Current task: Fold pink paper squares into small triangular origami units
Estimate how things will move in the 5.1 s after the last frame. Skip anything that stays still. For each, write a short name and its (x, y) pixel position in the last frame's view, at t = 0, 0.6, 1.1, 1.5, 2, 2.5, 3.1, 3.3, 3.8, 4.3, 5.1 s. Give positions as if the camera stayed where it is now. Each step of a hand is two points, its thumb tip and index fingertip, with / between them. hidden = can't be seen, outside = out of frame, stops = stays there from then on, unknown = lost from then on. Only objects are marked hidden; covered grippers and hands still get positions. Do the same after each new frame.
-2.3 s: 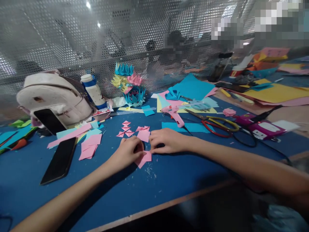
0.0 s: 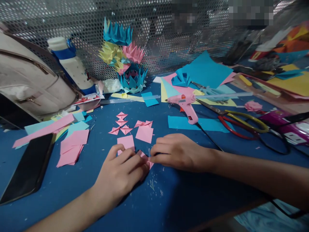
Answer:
left hand: (147, 162)/(147, 166) (162, 200)/(156, 172) (165, 203)/(155, 176) (142, 161)/(139, 161) (150, 181)/(150, 169) (143, 182)/(148, 168) (142, 183)/(148, 169) (145, 183)/(150, 171) (142, 183)/(149, 168) (144, 175)/(151, 167) (149, 164)/(150, 161)
right hand: (154, 159)/(154, 160) (156, 167)/(153, 161) (147, 173)/(136, 163) (151, 169)/(149, 161) (149, 160)/(151, 160) (149, 162)/(154, 162) (154, 167)/(151, 164) (155, 167)/(152, 164) (152, 166)/(152, 163) (158, 166)/(159, 159) (156, 160)/(155, 162)

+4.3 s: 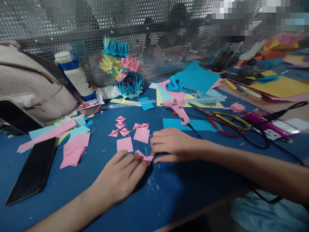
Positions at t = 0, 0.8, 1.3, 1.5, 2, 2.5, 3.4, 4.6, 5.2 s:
left hand: (141, 169)/(147, 163) (146, 161)/(147, 158) (143, 157)/(145, 154) (144, 158)/(143, 157) (143, 168)/(146, 166) (141, 168)/(147, 161) (138, 167)/(146, 164) (138, 181)/(146, 169) (140, 181)/(145, 168)
right hand: (154, 162)/(155, 156) (152, 157)/(151, 159) (148, 158)/(149, 157) (150, 156)/(150, 155) (147, 157)/(142, 156) (146, 155)/(145, 155) (151, 155)/(149, 157) (154, 159)/(150, 156) (152, 153)/(159, 154)

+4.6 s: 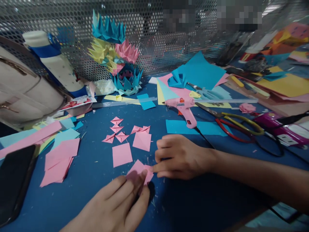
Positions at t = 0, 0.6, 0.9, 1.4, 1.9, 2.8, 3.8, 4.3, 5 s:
pink paper origami triangle: (148, 173) (149, 173) (148, 174) (148, 173) (147, 174) (151, 174) (129, 138) (125, 129) (128, 121)
left hand: (140, 209)/(149, 188) (142, 205)/(148, 186) (140, 205)/(147, 185) (141, 205)/(148, 185) (138, 205)/(147, 185) (137, 175)/(145, 174) (132, 137)/(131, 126) unknown
right hand: (158, 176)/(153, 170) (155, 168)/(163, 167) (160, 174)/(156, 170) (158, 175)/(154, 171) (160, 181)/(150, 174) (154, 167)/(154, 170) (132, 148)/(131, 144) (127, 133)/(127, 131) (148, 133)/(145, 135)

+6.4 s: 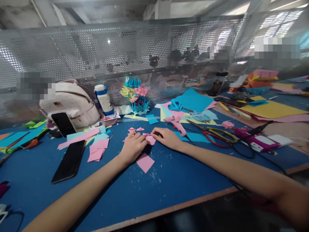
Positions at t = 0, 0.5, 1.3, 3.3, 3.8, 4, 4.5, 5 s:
pink paper square: (151, 140) (147, 144) (149, 147) (144, 146) (144, 147) (146, 152) (151, 161) (151, 160)
left hand: (149, 145)/(150, 139) (147, 139)/(146, 135) (145, 144)/(144, 144) unknown
right hand: (152, 135)/(153, 137) (149, 139)/(151, 141) (149, 142)/(152, 144) (149, 147)/(154, 153) (149, 147)/(154, 153) (150, 150)/(155, 156) (155, 156)/(160, 158) (153, 155)/(152, 155)

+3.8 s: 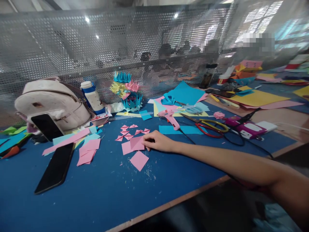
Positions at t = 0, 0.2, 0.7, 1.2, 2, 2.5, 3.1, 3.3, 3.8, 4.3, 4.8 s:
pink paper square: (137, 144) (139, 149) (145, 158) (145, 157) (143, 154) (143, 156) stops
right hand: (142, 143)/(147, 149) (143, 147)/(149, 152) (149, 152)/(154, 153) (147, 151)/(145, 152) (150, 151)/(145, 157) (151, 153)/(147, 158) (152, 157)/(149, 160) (151, 157)/(149, 161) (151, 158)/(148, 163) stops

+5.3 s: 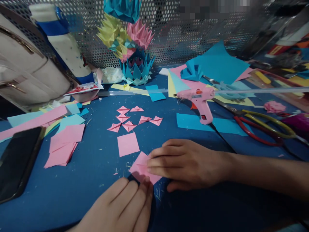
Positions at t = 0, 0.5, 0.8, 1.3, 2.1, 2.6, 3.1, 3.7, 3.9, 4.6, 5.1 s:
pink paper square: (149, 171) (145, 174) (147, 176) (151, 179) (151, 169) (149, 173) (152, 175) (151, 173) (150, 172) (150, 173) (150, 177)
left hand: (143, 202)/(151, 190) (143, 215)/(154, 190) (144, 219)/(155, 193) (149, 195)/(153, 176) (146, 167)/(142, 167) (141, 165)/(144, 167) (138, 186)/(150, 179) (141, 186)/(149, 179) (141, 202)/(150, 181) (137, 197)/(149, 177) (147, 191)/(145, 180)
right hand: (167, 192)/(149, 171) (149, 181)/(136, 165) (163, 191)/(149, 169) (171, 191)/(168, 171) (159, 176)/(171, 178) (156, 167)/(154, 166) (166, 175)/(151, 170) (165, 172)/(153, 169) (164, 178)/(156, 171) (164, 177)/(155, 168) (151, 186)/(153, 163)

